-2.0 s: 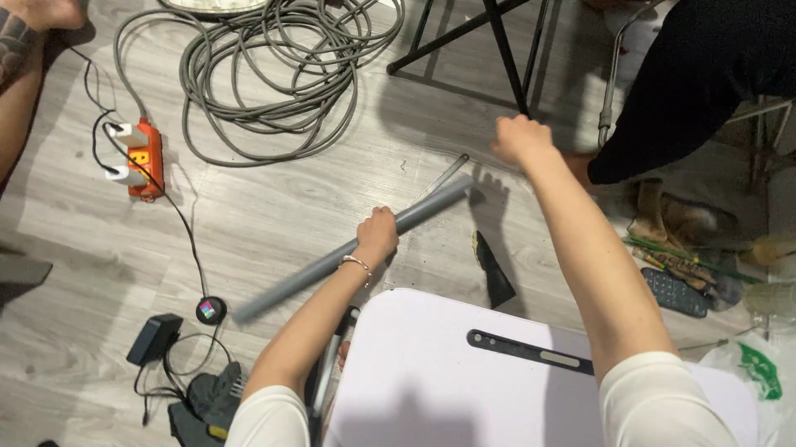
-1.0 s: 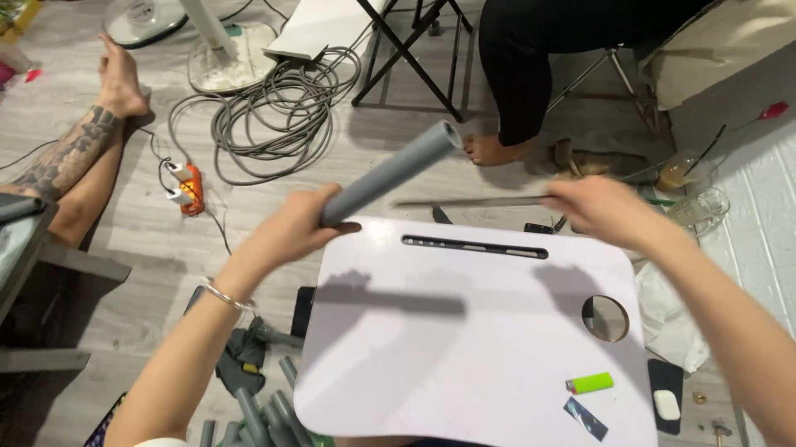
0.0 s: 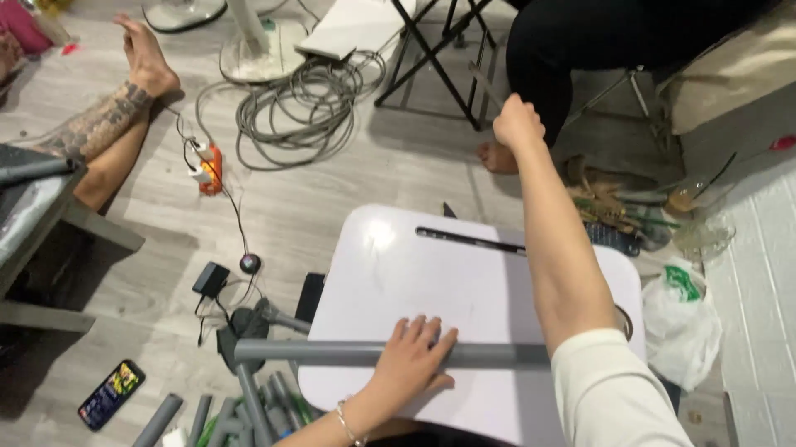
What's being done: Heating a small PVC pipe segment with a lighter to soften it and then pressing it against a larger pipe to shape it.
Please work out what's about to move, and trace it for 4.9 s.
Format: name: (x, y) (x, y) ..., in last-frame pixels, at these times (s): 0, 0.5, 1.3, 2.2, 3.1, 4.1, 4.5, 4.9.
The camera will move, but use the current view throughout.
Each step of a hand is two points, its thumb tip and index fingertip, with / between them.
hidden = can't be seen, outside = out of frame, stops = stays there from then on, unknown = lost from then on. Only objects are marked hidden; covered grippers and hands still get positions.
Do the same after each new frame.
long gray PVC pipe: (400, 354) (411, 337) (411, 334) (411, 331) (433, 335) (438, 335) (433, 332) (446, 325)
hacksaw blade: (498, 98) (505, 94) (512, 96) (510, 118) (493, 292) (504, 291) stops
short gray PVC tube: hidden hidden hidden hidden hidden (554, 59) (556, 121) (533, 234)
curved gray PVC strip: hidden hidden hidden hidden hidden (583, 36) (586, 94) (539, 201)
left hand: (454, 376)/(453, 324) (442, 360)/(438, 317) (436, 355)/(431, 316) (435, 351)/(428, 311) (445, 352)/(445, 314) (446, 362)/(444, 308) (444, 349)/(440, 307) (441, 318)/(442, 286)
right hand: (509, 116)/(510, 108) (522, 122)/(519, 113) (531, 124)/(529, 114) (532, 139)/(527, 129) (546, 292)/(539, 280) (600, 81)/(603, 64) (567, 111)/(603, 87) (531, 229)/(550, 176)

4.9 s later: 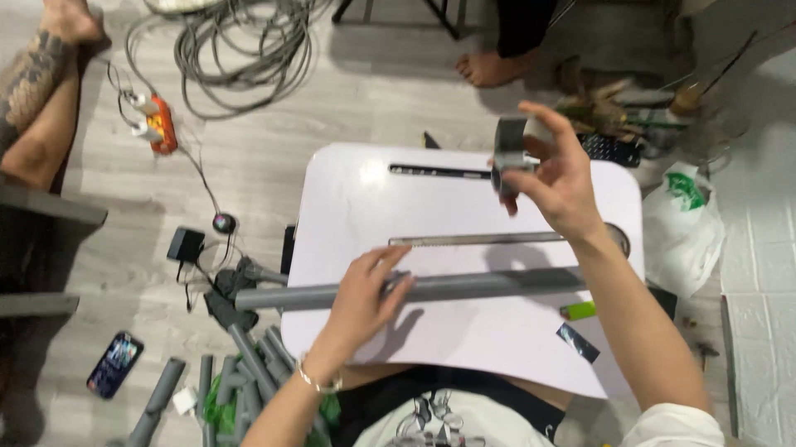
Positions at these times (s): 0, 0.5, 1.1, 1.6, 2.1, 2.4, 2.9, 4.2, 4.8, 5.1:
short gray PVC tube: (505, 181) (504, 279) (504, 264) (482, 244) (428, 199) (421, 209) (415, 214) (418, 212) (388, 197) (388, 197)
curved gray PVC strip: (510, 139) (476, 254) (461, 272) (437, 250) (410, 210) (412, 216) (432, 219) (432, 230) (430, 237) (430, 237)
left hand: (414, 281)/(412, 246) (468, 275)/(469, 239) (456, 290)/(456, 278) (435, 267)/(427, 222) (413, 232)/(413, 200) (418, 234)/(415, 204) (412, 236)/(415, 206) (424, 235)/(426, 208) (395, 223)/(387, 186) (409, 292)/(410, 262)
right hand: (504, 173)/(524, 102) (514, 250)/(466, 239) (483, 267)/(460, 252) (454, 258)/(448, 238) (428, 219)/(413, 171) (426, 231)/(412, 185) (431, 233)/(423, 202) (441, 237)/(439, 213) (453, 228)/(444, 210) (455, 252)/(454, 235)

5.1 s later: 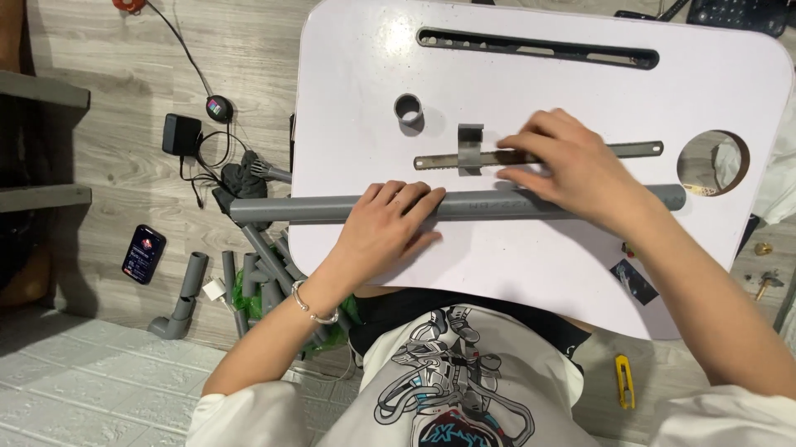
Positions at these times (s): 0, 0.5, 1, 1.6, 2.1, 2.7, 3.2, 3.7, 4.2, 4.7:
long gray PVC pipe: (458, 205) (467, 223) (456, 223) stops
curved gray PVC strip: (470, 149) (457, 204) (491, 212) (541, 214) (560, 225) (571, 229) (570, 229) (572, 229) (581, 230) (579, 230)
green lighter: (628, 250) (628, 250) (671, 245) (575, 281) (598, 271) (614, 277) (611, 273) (608, 275) (607, 271) (603, 268)
left hand: (440, 225)/(442, 185) (454, 234)/(458, 210) (485, 255)/(485, 236) (541, 271)/(528, 244) (560, 288)/(544, 259) (567, 303)/(560, 275) (569, 301)/(563, 278) (568, 296)/(559, 280) (576, 293)/(564, 281) (576, 292)/(563, 279)
right hand: (505, 169)/(504, 144) (475, 229)/(474, 222) (656, 263)/(655, 236) (573, 271)/(565, 245) (583, 255)/(590, 236) (579, 256)/(591, 242) (582, 253)/(598, 249) (565, 269)/(592, 248) (585, 252)/(601, 255) (585, 250)/(593, 264)

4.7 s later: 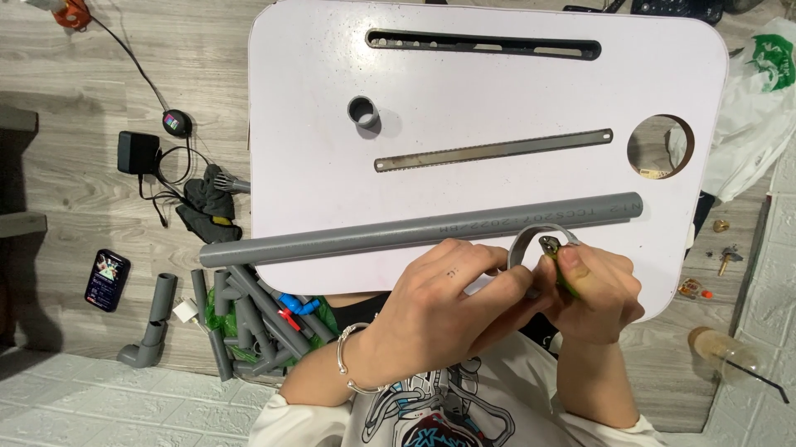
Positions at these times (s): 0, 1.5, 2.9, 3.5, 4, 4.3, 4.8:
curved gray PVC strip: (535, 235) (499, 242) (492, 248) (489, 252) (493, 255) (493, 253) (461, 235)
green lighter: (561, 269) (542, 301) (540, 306) (535, 300) (540, 298) (540, 303) (532, 298)
left hand: (537, 295)/(524, 283) (463, 225)/(472, 236) (457, 231)/(464, 242) (456, 247)/(455, 245) (462, 251)/(459, 248) (463, 249)/(458, 248) (435, 239)/(437, 230)
right hand: (551, 250)/(559, 263) (528, 294)/(538, 275) (518, 300)/(534, 278) (516, 296)/(540, 279) (522, 287)/(551, 276) (519, 292)/(545, 280) (515, 293)/(539, 263)

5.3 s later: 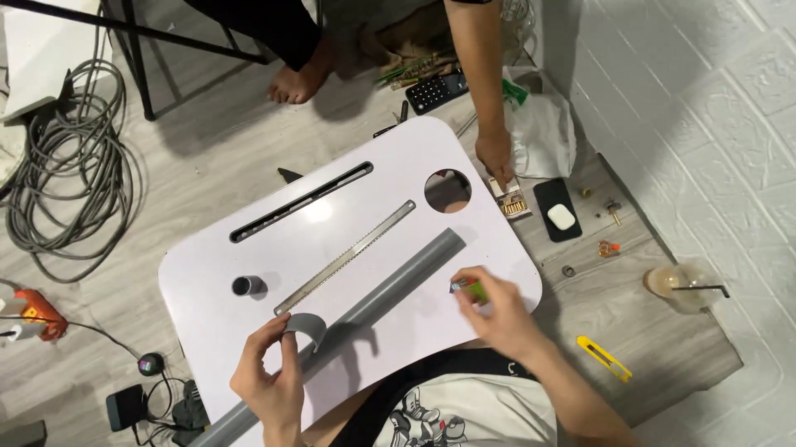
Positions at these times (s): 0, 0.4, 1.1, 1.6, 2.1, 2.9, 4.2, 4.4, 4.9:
curved gray PVC strip: (307, 327) (306, 325) (314, 326) (306, 312) (301, 311) (308, 305) (306, 314) stops
green lighter: (471, 291) (552, 256) (594, 236) (616, 226) (380, 330) (372, 328) (381, 335) stops
left hand: (290, 337)/(282, 329) (292, 329)/(285, 321) (299, 334)/(291, 324) (289, 315)/(286, 310) (285, 314)/(281, 313) (293, 310)/(286, 308) (292, 316)/(284, 317) stops
right hand: (459, 298)/(455, 283) (535, 256)/(536, 227) (529, 212)/(544, 202) (614, 203)/(602, 217) (367, 334)/(355, 319) (359, 325)/(347, 315) (363, 332)/(373, 313) stops

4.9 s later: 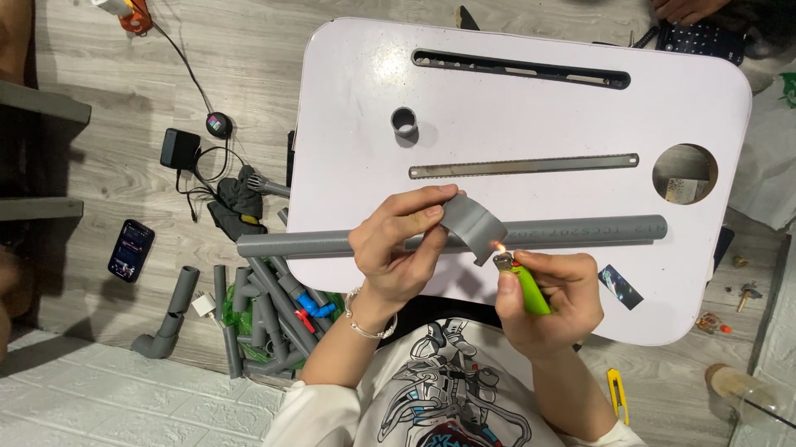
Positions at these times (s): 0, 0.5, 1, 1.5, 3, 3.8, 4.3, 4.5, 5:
curved gray PVC strip: (474, 223) (474, 221) (461, 222) (478, 210) (540, 200) (553, 216) (555, 223) (547, 225) (550, 227)
green lighter: (526, 286) (525, 290) (531, 257) (526, 275) (559, 261) (582, 283) (604, 273) (580, 254) hidden
left hand: (450, 213)/(449, 212) (449, 211)/(446, 210) (437, 210)/(429, 218) (468, 212)/(476, 200) (516, 240)/(512, 185) (528, 276)/(525, 224) (533, 281)/(523, 215) (529, 272)/(518, 207) (527, 265)/(525, 213)
right hand: (507, 270)/(528, 256) (507, 275)/(529, 260) (522, 254)/(521, 214) (521, 261)/(529, 242) (569, 248)/(574, 226) (562, 244)/(581, 252) (581, 265)/(613, 241) (563, 258)/(557, 230) (549, 232)/(533, 240)

